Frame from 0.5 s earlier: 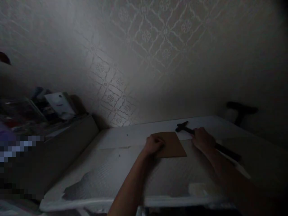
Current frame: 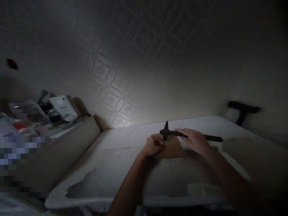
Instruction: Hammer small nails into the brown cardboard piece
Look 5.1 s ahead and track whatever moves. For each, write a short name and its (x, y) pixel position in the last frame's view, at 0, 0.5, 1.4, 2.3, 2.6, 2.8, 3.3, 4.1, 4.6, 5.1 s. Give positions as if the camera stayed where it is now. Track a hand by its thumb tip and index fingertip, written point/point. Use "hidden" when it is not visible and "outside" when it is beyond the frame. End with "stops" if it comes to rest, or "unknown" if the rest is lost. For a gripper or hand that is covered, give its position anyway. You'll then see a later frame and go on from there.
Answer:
left hand: (164, 148)/(163, 146) (163, 146)/(162, 147) (163, 156)/(157, 138) (164, 157)/(154, 137) stops

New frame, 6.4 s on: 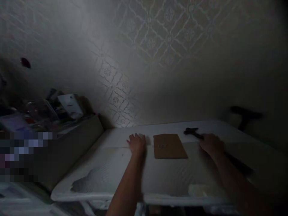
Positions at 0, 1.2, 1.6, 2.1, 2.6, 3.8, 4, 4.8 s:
black hammer: (212, 145) (213, 147) (213, 147) (213, 147) (213, 147) (213, 147) (213, 147) (201, 137)
left hand: (143, 136)/(137, 135) (134, 138)/(134, 139) (136, 139)/(135, 139) (137, 139)/(136, 139) (161, 136)/(161, 137) (167, 145)/(168, 145) (167, 145)/(167, 145) (166, 148)/(167, 143)
right hand: (200, 138)/(199, 137) (176, 144)/(174, 141) (176, 144)/(174, 141) (176, 144)/(174, 141) (176, 144)/(174, 141) (181, 140)/(179, 136) (196, 137)/(197, 132) (189, 134)/(186, 129)

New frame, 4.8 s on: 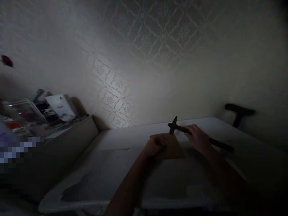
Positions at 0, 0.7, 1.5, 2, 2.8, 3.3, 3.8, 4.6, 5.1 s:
black hammer: (197, 136) (188, 136) stops
left hand: (163, 148)/(164, 143) (164, 147)/(163, 140) (161, 150)/(162, 140) (161, 142)/(164, 142) (161, 141)/(164, 141) (158, 161)/(152, 139) (160, 158)/(152, 138) stops
right hand: (186, 133)/(182, 128) (179, 138)/(174, 133) stops

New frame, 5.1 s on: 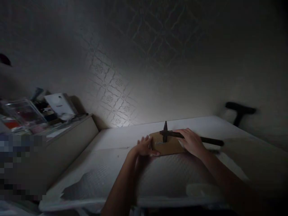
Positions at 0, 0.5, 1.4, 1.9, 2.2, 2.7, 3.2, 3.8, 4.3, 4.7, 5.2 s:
black hammer: (188, 136) (187, 136) (186, 136) (182, 135) (178, 136) (180, 136) (182, 136) (185, 136) (188, 136) (189, 136) (195, 135)
right hand: (180, 137)/(174, 132) (180, 137)/(175, 132) (178, 137)/(173, 133) (176, 137)/(169, 133) (172, 138)/(165, 134) (174, 138)/(167, 133) (175, 137)/(168, 133) (177, 137)/(172, 132) (180, 137)/(174, 132) (180, 137)/(174, 132) (183, 131)/(180, 127)

